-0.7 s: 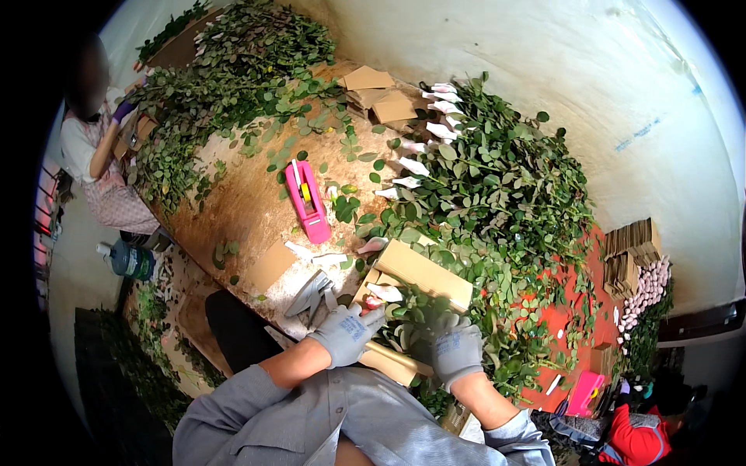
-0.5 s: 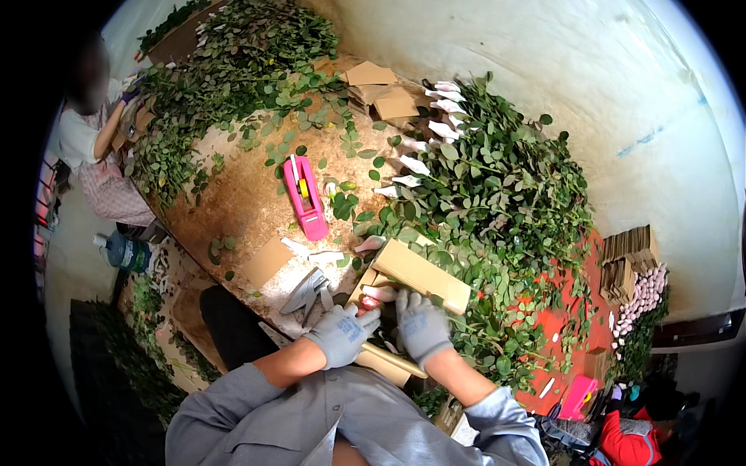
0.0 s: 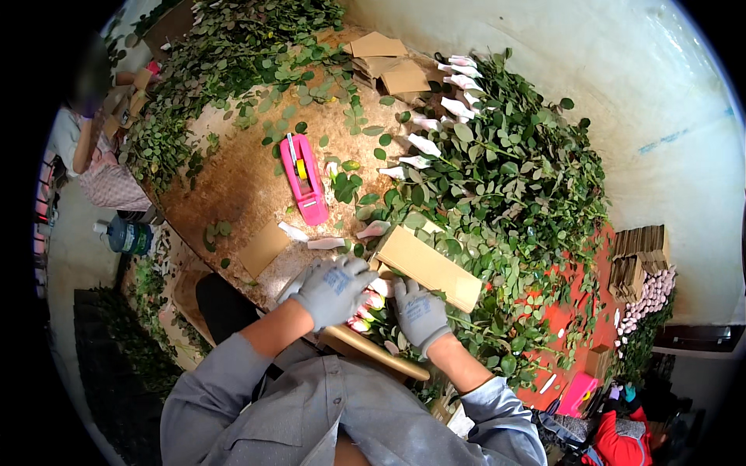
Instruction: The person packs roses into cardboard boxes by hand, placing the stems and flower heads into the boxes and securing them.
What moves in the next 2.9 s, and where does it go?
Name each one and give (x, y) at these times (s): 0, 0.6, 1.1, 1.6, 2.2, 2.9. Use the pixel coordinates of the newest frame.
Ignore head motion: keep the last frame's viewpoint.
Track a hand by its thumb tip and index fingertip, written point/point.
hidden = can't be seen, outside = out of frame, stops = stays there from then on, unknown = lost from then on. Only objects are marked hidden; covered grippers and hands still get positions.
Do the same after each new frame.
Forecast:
white mesh bud sleeve: (379, 285) (362, 265) (350, 250) stops
leafy rose with white-sleeved bud: hidden hidden hidden hidden (530, 233) (443, 307)
left hand: (366, 303)/(374, 282) (312, 250)/(315, 245) (356, 320)/(374, 308) (356, 326)/(378, 307) (361, 321)/(381, 306) (360, 317)/(378, 303)
right hand: (405, 303)/(401, 284) (404, 302)/(399, 282) (395, 307)/(392, 279) (494, 228)/(502, 217) (518, 239)/(518, 232) (447, 324)/(450, 314)

